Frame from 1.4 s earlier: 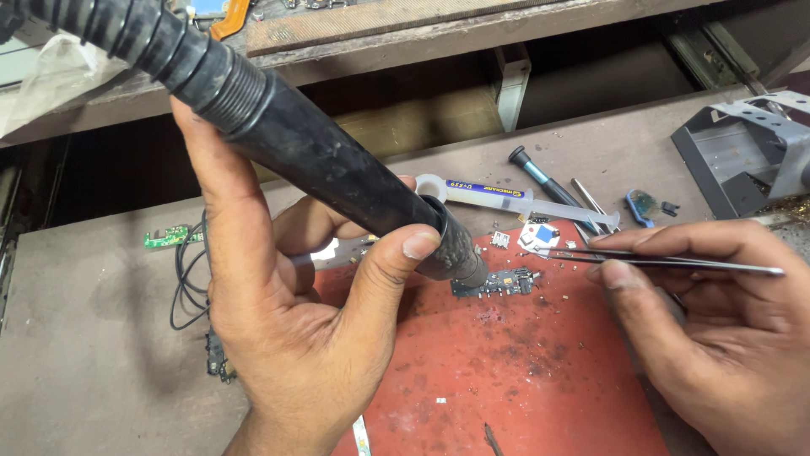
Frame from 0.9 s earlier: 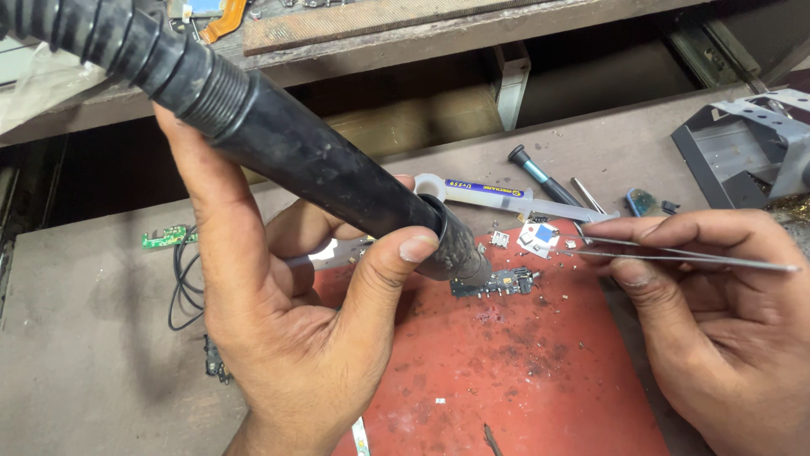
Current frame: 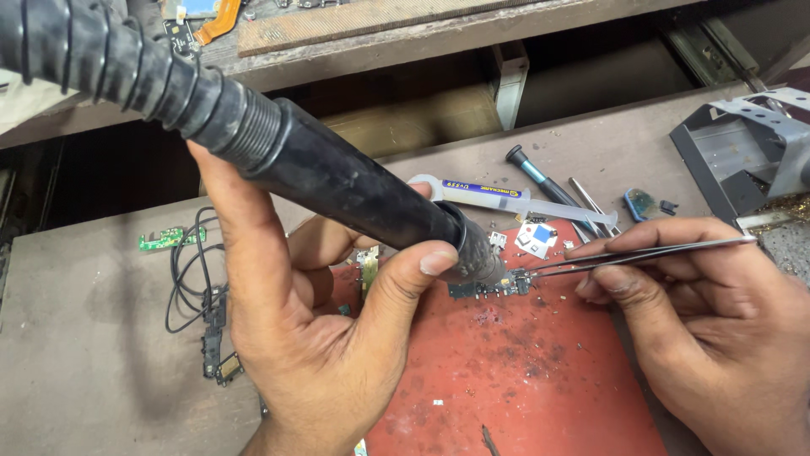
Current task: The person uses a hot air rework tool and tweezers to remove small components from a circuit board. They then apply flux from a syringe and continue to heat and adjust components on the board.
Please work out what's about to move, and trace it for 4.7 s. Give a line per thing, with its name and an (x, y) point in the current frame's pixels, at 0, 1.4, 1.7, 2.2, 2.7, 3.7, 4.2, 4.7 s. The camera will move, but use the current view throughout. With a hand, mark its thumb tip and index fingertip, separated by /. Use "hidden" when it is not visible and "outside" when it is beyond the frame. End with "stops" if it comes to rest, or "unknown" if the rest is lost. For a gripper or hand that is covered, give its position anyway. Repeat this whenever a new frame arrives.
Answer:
black hot air rework handpiece: (352, 184) (362, 191) (361, 191) (347, 185) (333, 182) (327, 177) stops
metal tweezers: (643, 255) (639, 255) (638, 255) (644, 254) (651, 247) (655, 267) (656, 284) (648, 280)
left hand: (434, 241)/(195, 126) (437, 246)/(227, 135) (439, 243)/(220, 122) (431, 233)/(194, 115) (420, 233)/(167, 121) (414, 230)/(164, 114) stops
right hand: (615, 268)/(623, 240) (609, 270)/(614, 240) (609, 268)/(615, 241) (614, 266)/(622, 241) (618, 255)/(634, 229) (616, 284)/(634, 246) (611, 289)/(623, 262) (605, 288)/(615, 258)

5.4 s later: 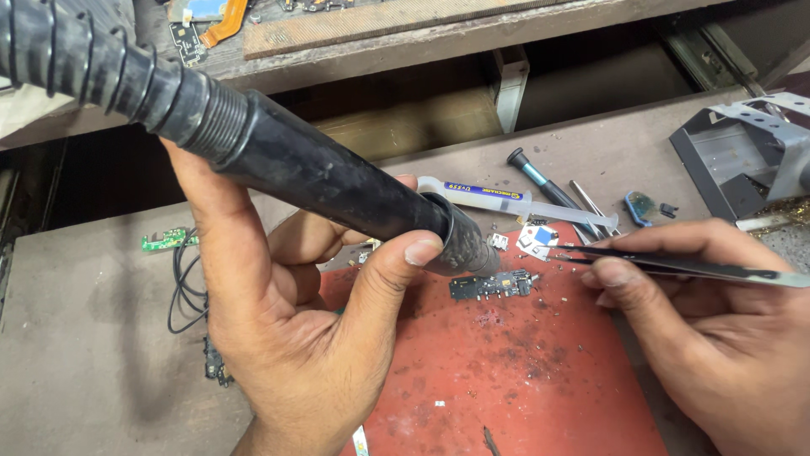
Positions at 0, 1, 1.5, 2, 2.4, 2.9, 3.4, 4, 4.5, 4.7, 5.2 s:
black hot air rework handpiece: (329, 176) (333, 179) (361, 197) (391, 211) (339, 198) (299, 185) (301, 185) (312, 190) (312, 181) (323, 185) (348, 189)
metal tweezers: (677, 265) (657, 269) (654, 255) (659, 255) (708, 245) (717, 257) (693, 256) (700, 257) (677, 245) (669, 240) (650, 252)
left hand: (415, 231)/(174, 117) (419, 232)/(180, 119) (440, 255)/(216, 135) (468, 255)/(272, 125) (438, 239)/(185, 124) (409, 216)/(115, 117) (402, 222)/(124, 122) (415, 222)/(136, 116) (401, 225)/(141, 117) (415, 228)/(164, 108) (430, 225)/(215, 90)
right hand: (613, 263)/(617, 246) (606, 276)/(610, 249) (609, 265)/(615, 245) (609, 263)/(617, 245) (662, 235)/(688, 222) (671, 233)/(687, 244) (641, 238)/(651, 257) (663, 231)/(679, 240) (633, 257)/(641, 229) (627, 260)/(643, 225) (612, 279)/(617, 240)

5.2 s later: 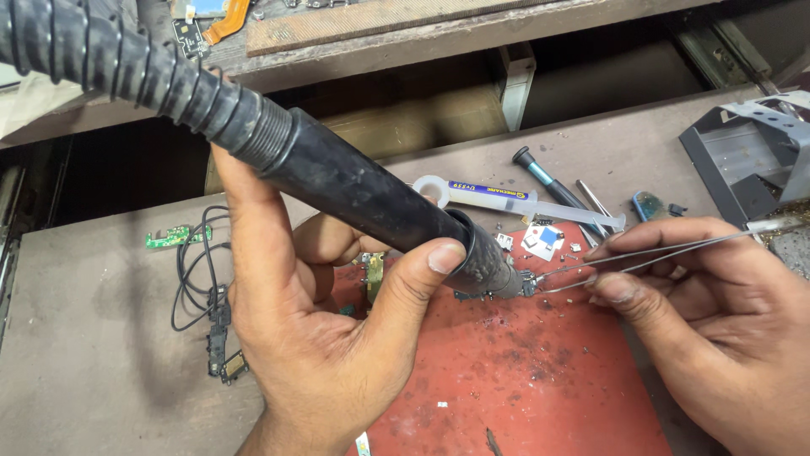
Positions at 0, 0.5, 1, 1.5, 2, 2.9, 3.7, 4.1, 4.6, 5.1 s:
metal tweezers: (656, 255) (653, 258) (651, 263) (651, 264) (649, 265) stops
left hand: (441, 226)/(232, 93) (436, 234)/(234, 106) (436, 236)/(237, 108) (436, 236)/(234, 105) (434, 239)/(240, 116) (444, 235)/(241, 104) (435, 234)/(230, 113) (445, 243)/(237, 107) (442, 234)/(234, 106) (428, 242)/(228, 126)
right hand: (618, 281)/(623, 242) (612, 287)/(616, 247) (612, 293)/(617, 250) (612, 292)/(612, 249) (611, 288)/(614, 256) (611, 284)/(609, 259) (611, 284)/(611, 262) (604, 281)/(603, 263) stops

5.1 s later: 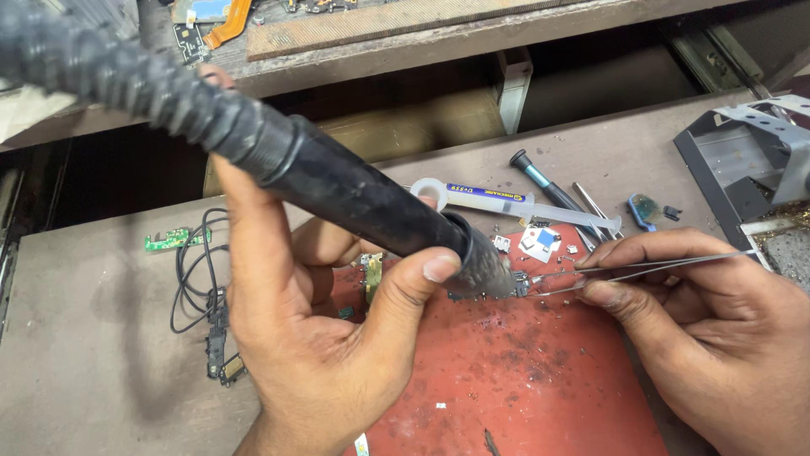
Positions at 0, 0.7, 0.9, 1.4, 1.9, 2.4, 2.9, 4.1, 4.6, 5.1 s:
left hand: (431, 244)/(230, 126) (446, 237)/(238, 107) (441, 248)/(235, 127) (434, 246)/(236, 125) (435, 248)/(258, 130) (443, 240)/(214, 120) (439, 248)/(215, 140) (437, 244)/(221, 124) (438, 246)/(219, 130) (439, 248)/(217, 130)

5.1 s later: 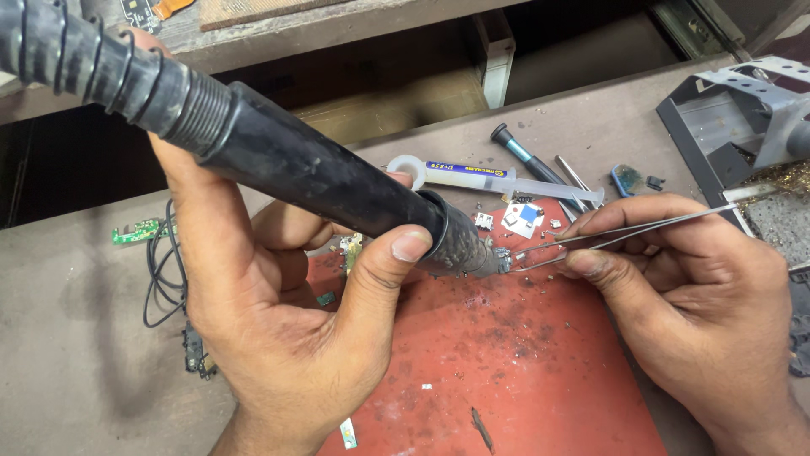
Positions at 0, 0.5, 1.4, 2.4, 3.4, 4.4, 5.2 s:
left hand: (410, 220)/(159, 97) (409, 218)/(144, 87) (416, 222)/(191, 94) (411, 219)/(170, 101) (416, 222)/(186, 95) (416, 221)/(180, 94) (410, 223)/(176, 98)

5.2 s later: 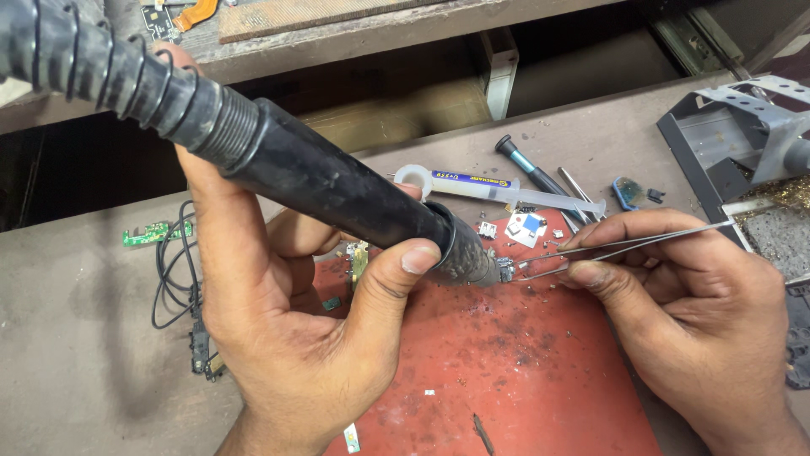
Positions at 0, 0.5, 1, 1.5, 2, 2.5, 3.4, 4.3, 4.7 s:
left hand: (418, 230)/(191, 104) (416, 235)/(203, 113) (418, 233)/(188, 115) (415, 230)/(179, 115) (415, 230)/(183, 120) (418, 229)/(182, 114) (423, 227)/(189, 98) (416, 222)/(176, 93) (418, 220)/(166, 87)

